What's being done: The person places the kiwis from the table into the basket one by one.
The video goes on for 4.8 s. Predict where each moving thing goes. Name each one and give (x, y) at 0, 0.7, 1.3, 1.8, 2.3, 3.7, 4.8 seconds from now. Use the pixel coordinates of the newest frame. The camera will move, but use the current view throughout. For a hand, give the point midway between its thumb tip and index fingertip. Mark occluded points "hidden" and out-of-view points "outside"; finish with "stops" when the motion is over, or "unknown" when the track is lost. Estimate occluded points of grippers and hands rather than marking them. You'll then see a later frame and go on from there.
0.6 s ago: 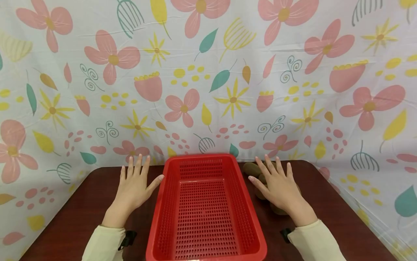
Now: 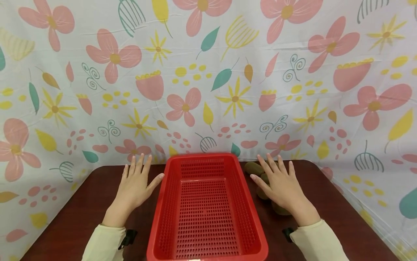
left hand: (163, 166) (165, 167) (164, 170) (163, 174) (165, 181) (170, 191) (169, 192)

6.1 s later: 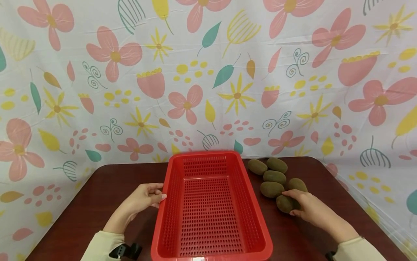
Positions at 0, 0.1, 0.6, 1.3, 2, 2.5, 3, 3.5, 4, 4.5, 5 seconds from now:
brown kiwi fruit: (287, 204) (287, 203) (282, 198) (272, 180) (252, 169) (225, 166) (204, 167) (189, 183) (184, 203) (188, 222) (189, 232)
right hand: (293, 203) (293, 204) (287, 197) (277, 179) (256, 168) (230, 166) (208, 169) (193, 186) (189, 206) (194, 222) (195, 229)

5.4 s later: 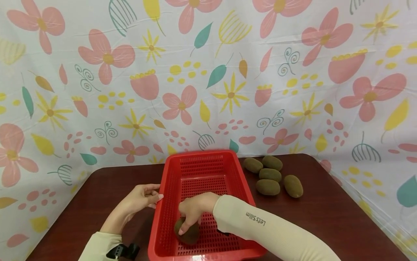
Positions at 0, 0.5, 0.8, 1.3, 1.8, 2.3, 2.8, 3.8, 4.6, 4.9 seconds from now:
right hand: (189, 229) (191, 222) (191, 213) (195, 193) (213, 169) (247, 151) (275, 155) (295, 177) (301, 185) (299, 186)

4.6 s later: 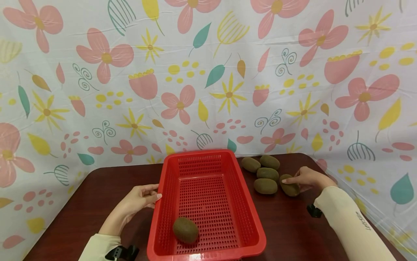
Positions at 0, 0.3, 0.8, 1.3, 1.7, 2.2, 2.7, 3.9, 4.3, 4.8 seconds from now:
brown kiwi fruit: (289, 185) (289, 184) (289, 179) (286, 171) (277, 166) (266, 158) (253, 152) (206, 162) (195, 176) (189, 188)
right hand: (298, 183) (296, 184) (296, 180) (293, 171) (286, 166) (275, 157) (261, 151) (211, 165) (202, 178) (194, 188)

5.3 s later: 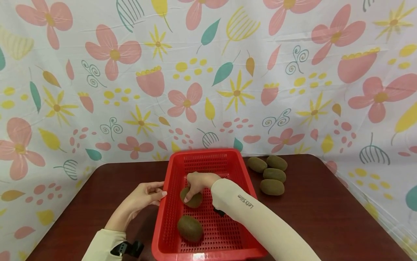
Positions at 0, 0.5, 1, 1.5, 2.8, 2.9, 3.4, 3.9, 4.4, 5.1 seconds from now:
right hand: (196, 195) (196, 196) (197, 193) (198, 191) (219, 160) (227, 158) (253, 163) (267, 173) (273, 180) (274, 185)

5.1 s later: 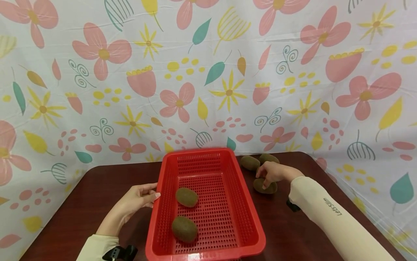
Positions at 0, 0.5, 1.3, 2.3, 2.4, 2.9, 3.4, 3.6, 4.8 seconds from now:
brown kiwi fruit: (265, 186) (265, 185) (261, 179) (257, 165) (256, 163) (248, 154) (235, 149) (229, 149) (195, 161)
right hand: (267, 183) (267, 185) (262, 179) (260, 163) (261, 163) (251, 155) (237, 149) (231, 149) (199, 164)

